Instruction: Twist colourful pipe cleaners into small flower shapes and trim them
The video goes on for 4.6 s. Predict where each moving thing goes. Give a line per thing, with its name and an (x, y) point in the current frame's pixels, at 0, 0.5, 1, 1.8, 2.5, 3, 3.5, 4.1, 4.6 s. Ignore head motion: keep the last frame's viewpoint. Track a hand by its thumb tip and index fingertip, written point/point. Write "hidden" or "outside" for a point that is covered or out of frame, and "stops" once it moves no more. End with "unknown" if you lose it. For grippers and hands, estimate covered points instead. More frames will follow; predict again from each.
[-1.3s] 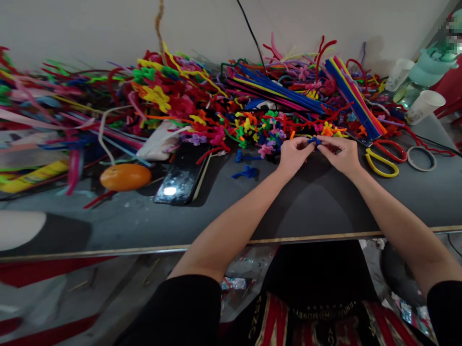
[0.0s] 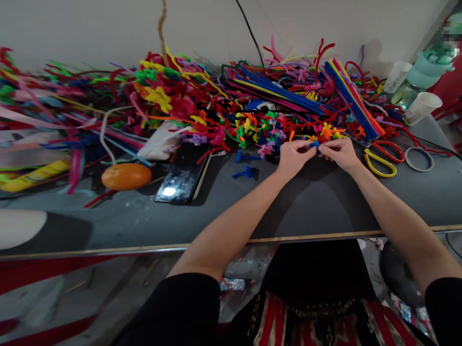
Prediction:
left hand: (317, 148)/(317, 147) (316, 142)/(318, 147) (319, 143)/(319, 140) (322, 151)/(320, 141) (320, 153)/(320, 143) (322, 153)/(317, 144) (322, 153)/(315, 145) (321, 156)/(317, 146) (321, 157)/(320, 147)
right hand: (316, 148)/(317, 152) (316, 145)/(316, 146) (317, 142)/(317, 142) (315, 145)/(318, 147) (316, 146)/(318, 147) (314, 144)/(318, 148) (313, 146)/(316, 149) (316, 150)/(321, 153) (314, 151)/(320, 154)

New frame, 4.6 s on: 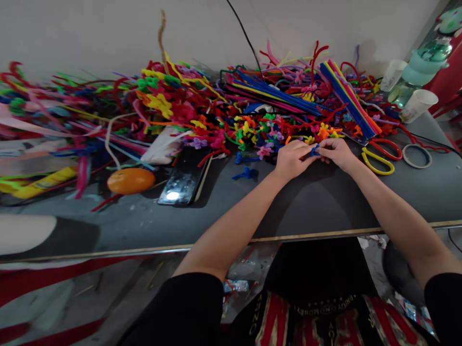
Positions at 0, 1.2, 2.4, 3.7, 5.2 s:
small blue pipe cleaner flower: (315, 151) (316, 141) stops
left hand: (319, 156)/(318, 147) (313, 144)/(312, 143) (311, 149)/(311, 152) (314, 144)/(314, 146) (313, 144)/(313, 148)
right hand: (311, 151)/(317, 153) (315, 143)/(316, 145) (315, 147)/(314, 146) (317, 146)/(316, 133) (315, 146)/(313, 144)

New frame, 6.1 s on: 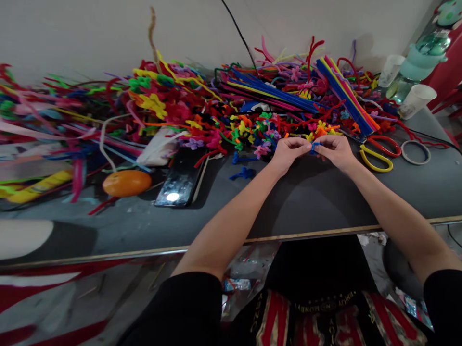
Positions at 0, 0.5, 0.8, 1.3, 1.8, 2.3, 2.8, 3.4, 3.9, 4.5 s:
left hand: (313, 145)/(309, 147) (316, 147)/(312, 147) (312, 139)/(311, 142) (313, 143)/(313, 140) (318, 148)/(314, 138) (310, 140)/(310, 138) (314, 144)/(312, 142) (317, 147)/(313, 145) (315, 149)/(311, 151) (312, 142)/(311, 138)
right hand: (309, 148)/(311, 147) (310, 148)/(312, 148) (310, 142)/(313, 143) (311, 142)/(312, 142) (317, 143)/(314, 136) (313, 143)/(309, 142) (315, 149)/(312, 146) (316, 151)/(313, 147) (312, 156)/(313, 149) (309, 142)/(308, 140)

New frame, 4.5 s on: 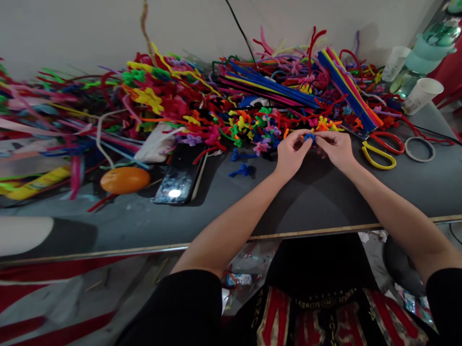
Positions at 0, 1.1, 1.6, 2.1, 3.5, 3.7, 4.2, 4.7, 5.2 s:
left hand: (313, 138)/(312, 134) (310, 140)/(311, 138) (312, 139)/(312, 136) (313, 140)/(311, 139) (314, 147)/(315, 145) (313, 143)/(312, 142) (314, 144)/(312, 143) (316, 141)/(314, 138) (317, 146)/(315, 144)
right hand: (310, 138)/(309, 137) (314, 141)/(312, 142) (310, 141)/(311, 143) (311, 139)/(314, 142) (311, 149)/(316, 148) (312, 144)/(312, 141) (311, 143)/(310, 146) (313, 141)/(313, 140) (312, 148)/(317, 143)

